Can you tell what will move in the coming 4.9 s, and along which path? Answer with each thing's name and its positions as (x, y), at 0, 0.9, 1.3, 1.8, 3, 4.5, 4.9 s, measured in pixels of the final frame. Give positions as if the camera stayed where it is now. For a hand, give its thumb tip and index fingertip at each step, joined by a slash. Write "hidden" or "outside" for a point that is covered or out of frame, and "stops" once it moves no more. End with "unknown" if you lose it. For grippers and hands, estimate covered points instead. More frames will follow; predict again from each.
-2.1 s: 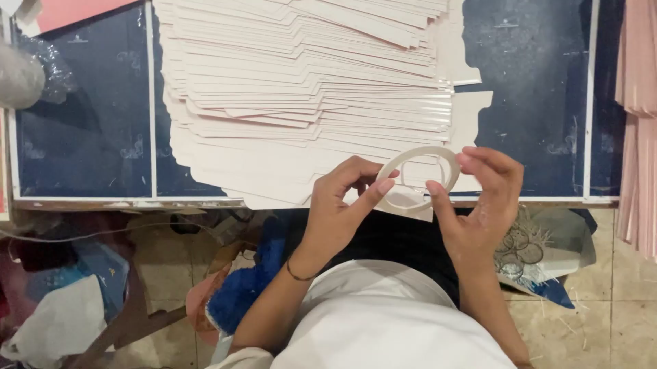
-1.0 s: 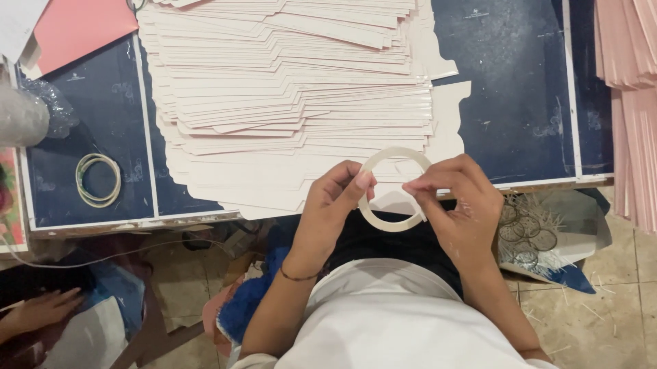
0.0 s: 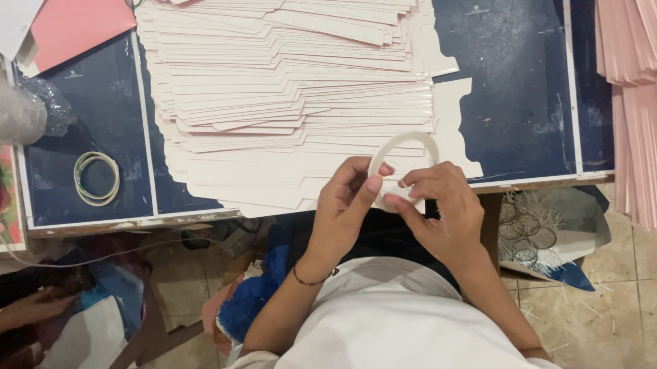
thick white tape roll: (403, 172) (391, 167) (376, 166) (359, 176) (138, 103) stops
thin white tape roll: (97, 175) (97, 175) (97, 175) (97, 175) (80, 163) (464, 236) (452, 222)
left hand: (378, 177)/(388, 170) (375, 176)/(374, 172) (351, 177)/(353, 180) (324, 178)/(328, 178) (44, 181)/(50, 170) (435, 227)/(436, 212) (375, 201)/(373, 181)
right hand: (388, 192)/(407, 196) (443, 177)/(449, 165) (434, 172)/(445, 171) (443, 202)/(458, 163) (410, 180)/(407, 164) (433, 275)/(432, 138) (391, 201)/(403, 197)

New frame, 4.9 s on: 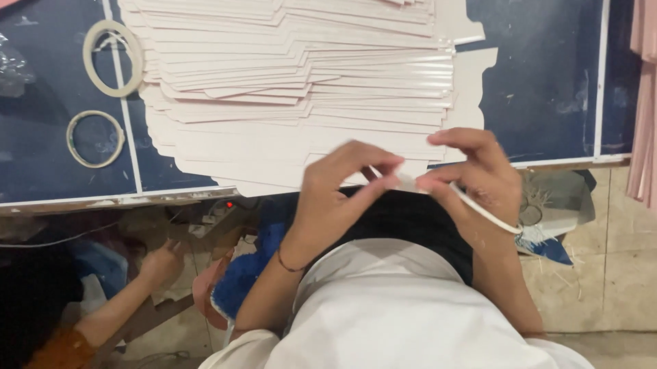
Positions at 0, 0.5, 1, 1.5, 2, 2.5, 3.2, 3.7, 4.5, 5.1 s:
thin white tape roll: (483, 207) (465, 201) (501, 202) (466, 177) (457, 179) (407, 158) (458, 151) (510, 140) (518, 123) (511, 140)
fanned stack of pale die-cut cardboard sheets: (308, 74) (308, 74) (308, 74) (308, 74) (309, 62) (310, 59) (310, 61) stops
left hand: (401, 183)/(400, 160) (332, 173)/(329, 144) (385, 171)/(385, 153) (362, 124)/(358, 86) (385, 85)/(365, 66) (321, 122)/(296, 74) (336, 136)/(296, 73) (355, 128)/(316, 82) (394, 122)/(377, 44) (454, 106)/(435, 47)
right hand: (416, 183)/(426, 178) (404, 187)/(423, 161) (441, 164)/(449, 158) (410, 145)/(415, 142) (409, 147)/(411, 146) (353, 138)/(359, 139) (397, 125)/(414, 122) (461, 117)/(472, 121) (477, 94)/(478, 97) (472, 104)/(476, 107)

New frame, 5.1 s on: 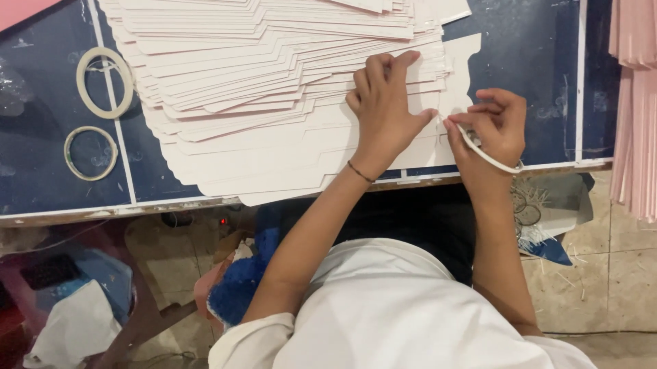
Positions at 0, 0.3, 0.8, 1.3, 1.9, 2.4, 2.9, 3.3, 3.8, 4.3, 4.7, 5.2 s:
thin white tape roll: (488, 150) (487, 169) (372, 163) (452, 155) (496, 136) (502, 129) (489, 134) (475, 160) (484, 159) (379, 158) (384, 170) (504, 142)
fanned stack of pale die-cut cardboard sheets: (300, 78) (300, 78) (300, 78) (300, 78) (300, 78) (291, 59) (293, 71) stops
left hand: (436, 115)/(414, 59) (427, 108)/(410, 58) (311, 145)/(279, 92) (324, 149)/(281, 90) (397, 136)/(370, 80) (300, 70)/(318, 48) (413, 112)/(406, 56) (431, 111)/(405, 49) (373, 95)/(359, 53) (315, 141)/(279, 88) (328, 150)/(281, 89) (344, 141)/(306, 92)
right hand: (450, 115)/(453, 118) (447, 127)/(451, 122) (324, 149)/(332, 150) (394, 131)/(409, 134) (455, 119)/(463, 117) (449, 90)/(463, 101) (448, 106)/(459, 103) (437, 119)/(441, 125) (444, 119)/(447, 119) (333, 148)/(339, 145) (339, 139)/(348, 133) (450, 122)/(463, 123)

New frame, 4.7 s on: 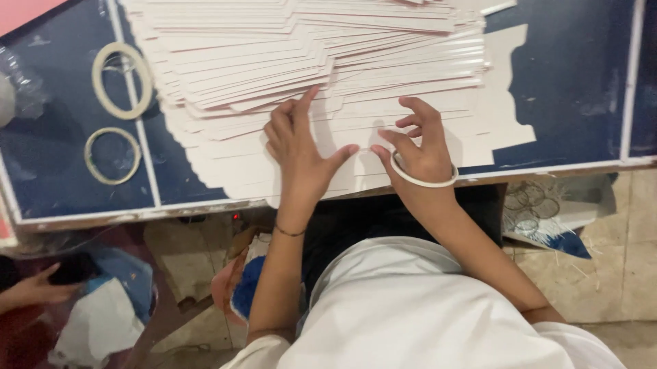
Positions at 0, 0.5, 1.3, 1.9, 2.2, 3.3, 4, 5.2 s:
thin white tape roll: (424, 172) (551, 142) (526, 150) (521, 172) (527, 194) (564, 178) (594, 184) (548, 208)
fanned stack of pale die-cut cardboard sheets: (328, 70) (328, 70) (328, 65) (337, 77) (337, 77) (337, 77) (334, 80) (333, 82)
left hand: (360, 151)/(314, 88) (378, 142)/(340, 91) (376, 129)/(381, 70) (458, 129)/(453, 71) (457, 122)/(451, 71) (367, 167)/(334, 119) (344, 134)/(381, 87) (469, 138)/(475, 84)
right hand: (376, 140)/(386, 134) (490, 120)/(505, 121) (481, 120)/(490, 125) (479, 130)/(485, 133) (477, 153)/(483, 147) (507, 151)/(521, 153) (542, 127)/(557, 142) (506, 164)/(512, 163)

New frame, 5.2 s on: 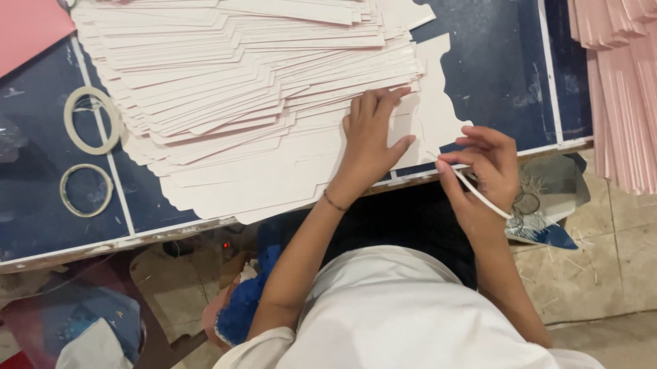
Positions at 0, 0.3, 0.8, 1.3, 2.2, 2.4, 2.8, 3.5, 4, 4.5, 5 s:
thin white tape roll: (480, 193) (416, 191) (367, 195) (494, 168) (482, 164) (477, 167) (472, 184) (369, 192) (442, 184) (488, 175) (492, 157)
left hand: (412, 140)/(407, 90) (318, 157)/(289, 114) (319, 181)/(282, 132) (328, 171)/(293, 132) (293, 123)/(330, 90) (402, 147)/(398, 97) (419, 147)/(400, 88) (310, 178)/(276, 131) (321, 178)/(277, 129) (394, 166)/(372, 119) (276, 119)/(318, 82)
right hand: (438, 157)/(444, 156) (372, 172)/(377, 166) (323, 180)/(330, 181) (441, 147)/(451, 151) (437, 133)/(443, 137) (435, 141)/(441, 139) (429, 148)/(436, 151) (324, 184)/(328, 183) (392, 166)/(404, 167) (444, 151)/(455, 162) (444, 126)/(447, 131)

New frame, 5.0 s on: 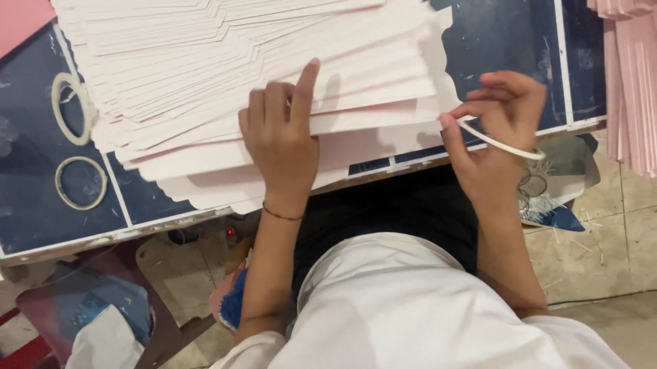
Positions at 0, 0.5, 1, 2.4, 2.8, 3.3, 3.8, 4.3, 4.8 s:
thin white tape roll: (499, 140) (480, 146) (433, 191) (496, 158) (513, 151) (486, 150) (484, 178) (373, 182) (407, 172)
left hand: (269, 104)/(311, 63) (415, 130)/(405, 75) (381, 123)/(363, 72) (392, 151)/(364, 104) (261, 138)/(292, 80) (412, 128)/(398, 63) (427, 126)/(402, 63) (310, 161)/(262, 110) (315, 161)/(270, 116)
right hand: (448, 108)/(451, 113) (435, 127)/(444, 124) (386, 165)/(391, 155) (444, 134)/(454, 141) (461, 97)/(470, 105) (444, 116)/(449, 109) (441, 140)/(442, 141) (327, 174)/(323, 172) (356, 160)/(368, 158)

